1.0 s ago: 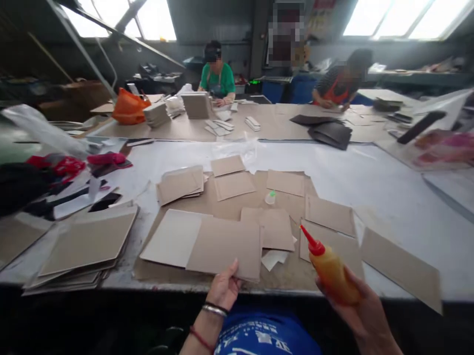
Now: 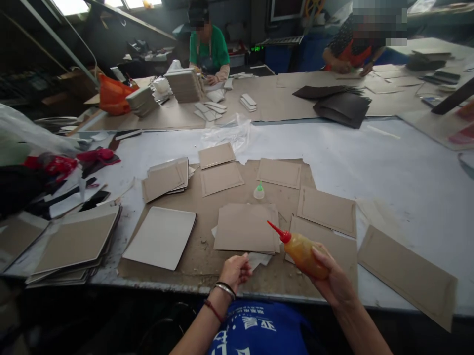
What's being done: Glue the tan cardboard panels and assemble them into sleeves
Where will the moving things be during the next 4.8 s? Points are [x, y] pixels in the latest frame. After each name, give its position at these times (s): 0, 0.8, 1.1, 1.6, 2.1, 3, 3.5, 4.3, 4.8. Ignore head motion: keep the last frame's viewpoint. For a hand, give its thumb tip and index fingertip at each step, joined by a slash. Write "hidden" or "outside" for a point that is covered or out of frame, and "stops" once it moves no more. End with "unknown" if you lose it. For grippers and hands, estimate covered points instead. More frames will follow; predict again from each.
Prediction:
glue squeeze bottle with red nozzle: [303, 253] [283, 241] [280, 238] [275, 237] [244, 218] [241, 227] [239, 246] [266, 257] [295, 266]
left hand: [247, 252]/[245, 261] [218, 244]/[218, 235] [219, 244]/[220, 233] [218, 241]/[218, 234] [218, 245]/[216, 248] stops
right hand: [314, 249]/[310, 245] [292, 240]/[294, 239] [289, 238]/[291, 237] [280, 233]/[286, 231] [243, 217]/[252, 212] [239, 226]/[246, 221] [239, 245]/[245, 239] [264, 257]/[271, 252] [294, 265]/[302, 261]

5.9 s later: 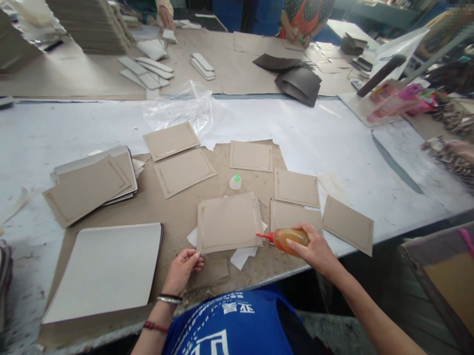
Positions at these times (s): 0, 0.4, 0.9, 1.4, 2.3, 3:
glue squeeze bottle with red nozzle: [290, 241] [292, 247] [275, 245] [265, 237] [271, 239] [270, 239]
left hand: [202, 254]/[198, 255] [202, 253]/[198, 254] [199, 252]/[196, 245] [200, 254]/[200, 243] [193, 254]/[193, 255] [197, 258]/[194, 263]
right hand: [290, 241]/[293, 233] [292, 248]/[297, 239] [278, 241]/[281, 235] [271, 234]/[274, 230] [279, 234]/[277, 230] [277, 235]/[276, 232]

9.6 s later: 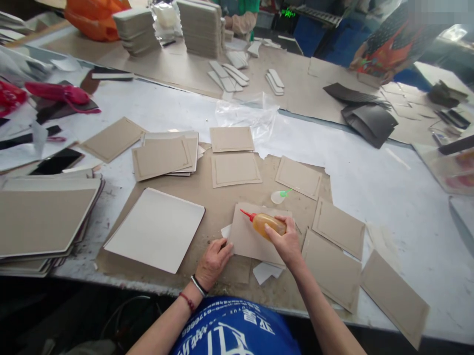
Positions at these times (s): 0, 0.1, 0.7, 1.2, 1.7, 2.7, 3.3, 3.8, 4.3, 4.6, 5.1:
glue squeeze bottle with red nozzle: [267, 226] [265, 223] [263, 240] [263, 259] [278, 270] [332, 282] [323, 243] [327, 274] [323, 287] [309, 273] [299, 263]
right hand: [267, 226]/[275, 219] [265, 224]/[273, 217] [264, 240]/[269, 233] [263, 260]/[268, 252] [278, 270]/[282, 262] [331, 282]/[337, 277] [323, 244]/[328, 238] [328, 275]/[331, 268] [322, 287]/[326, 280] [316, 272]/[316, 267] [311, 265]/[308, 263]

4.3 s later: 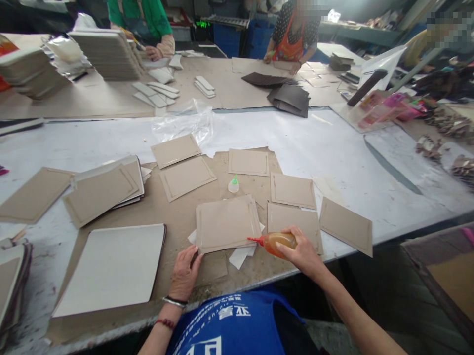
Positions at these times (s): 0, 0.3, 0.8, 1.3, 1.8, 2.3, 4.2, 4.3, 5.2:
glue squeeze bottle with red nozzle: [279, 244] [268, 238] [261, 234] [266, 235] [267, 237] [268, 239] hidden hidden [251, 250]
tan cardboard panel: [228, 224] [228, 224] [228, 224] [218, 231] [214, 233] [208, 242] [221, 136] stops
tan cardboard panel: hidden hidden hidden hidden hidden hidden [203, 210] [203, 210] [206, 245]
left hand: [200, 256]/[199, 249] [196, 255]/[196, 245] [199, 250]/[196, 245] [190, 253]/[190, 259] [186, 261]/[183, 260] [176, 271]/[172, 271] [196, 151]/[196, 153] [188, 171]/[189, 171] [200, 262]/[182, 242]
right hand: [278, 244]/[281, 237] [270, 234]/[273, 231] [268, 230]/[268, 230] [273, 230]/[272, 230] [275, 233]/[272, 230] [275, 234]/[271, 231] unknown

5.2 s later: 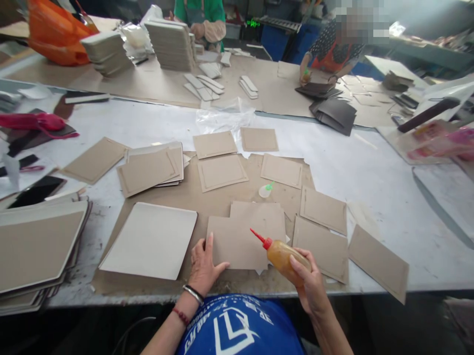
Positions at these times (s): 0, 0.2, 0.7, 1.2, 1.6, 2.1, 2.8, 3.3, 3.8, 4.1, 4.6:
glue squeeze bottle with red nozzle: [285, 261] [288, 264] [278, 242] [260, 223] [258, 229] [256, 224] [260, 257] [280, 263] [312, 272] [320, 263] [311, 228]
tan cardboard panel: [236, 244] [239, 244] [254, 231] stops
left hand: [223, 257]/[211, 234] [223, 264]/[217, 239] [238, 250]/[231, 231] [232, 256]/[233, 243] [233, 255]/[233, 243] [232, 253]/[232, 243] [232, 254]/[230, 245] [232, 255]/[230, 246] [232, 256]/[230, 246] [233, 256]/[230, 246] [235, 252]/[226, 246]
right hand: [292, 257]/[294, 252] [295, 262]/[298, 255] [282, 242]/[287, 236] [261, 224]/[267, 217] [259, 229]/[264, 223] [256, 226]/[261, 219] [263, 258]/[264, 248] [281, 264]/[284, 256] [313, 271]/[317, 265] [320, 262]/[324, 256] [311, 230]/[315, 224]

